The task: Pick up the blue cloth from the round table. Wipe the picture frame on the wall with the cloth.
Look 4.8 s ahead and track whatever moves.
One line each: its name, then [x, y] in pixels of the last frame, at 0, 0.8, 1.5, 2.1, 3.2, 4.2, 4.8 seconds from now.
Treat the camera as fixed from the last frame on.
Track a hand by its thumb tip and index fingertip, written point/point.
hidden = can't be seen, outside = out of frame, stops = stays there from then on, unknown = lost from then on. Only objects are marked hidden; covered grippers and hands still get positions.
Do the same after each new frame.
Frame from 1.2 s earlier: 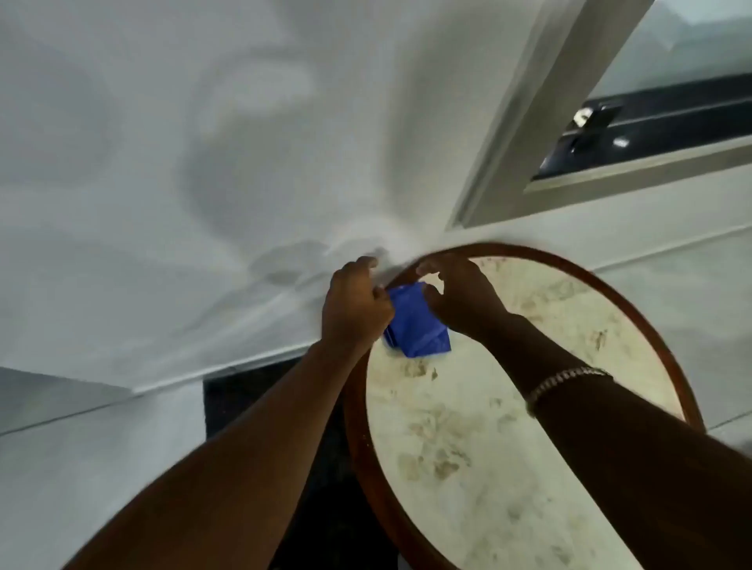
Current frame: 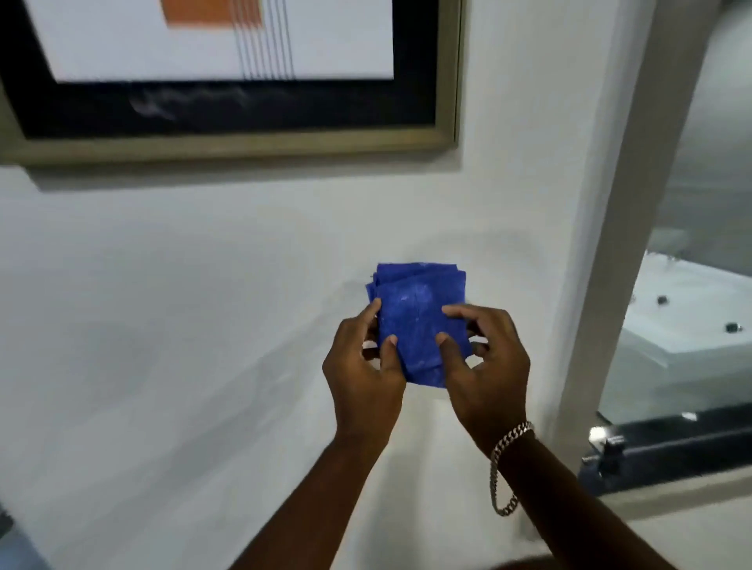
blue cloth: [418, 322] [372, 90] [360, 103] [327, 101] [296, 100] [200, 99] [164, 100]
left hand: [391, 338]/[378, 302] [299, 52]/[308, 34] outside outside outside outside outside
right hand: [443, 335]/[449, 313] [342, 119]/[356, 71] [330, 115]/[349, 88] [298, 112]/[321, 85] [254, 99]/[287, 72] [159, 92]/[190, 69] [122, 93]/[154, 69]

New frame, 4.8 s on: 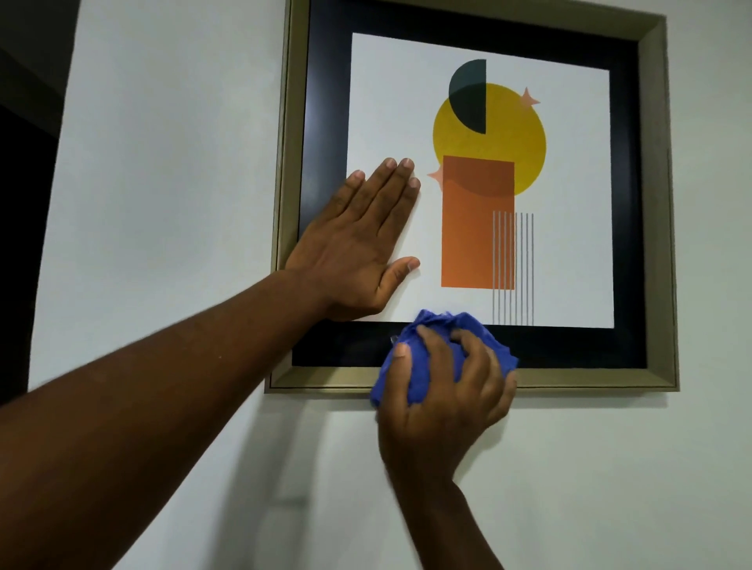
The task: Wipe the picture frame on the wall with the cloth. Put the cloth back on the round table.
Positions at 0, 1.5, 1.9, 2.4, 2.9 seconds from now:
blue cloth: [441, 361] [379, 378] [481, 380] [565, 462] outside
left hand: [413, 254]/[410, 172] [410, 246]/[420, 178] [420, 259]/[414, 189] [551, 440]/[559, 441] outside
right hand: [409, 354]/[429, 332] [344, 387]/[354, 359] [454, 383]/[457, 360] [559, 463]/[568, 402] outside

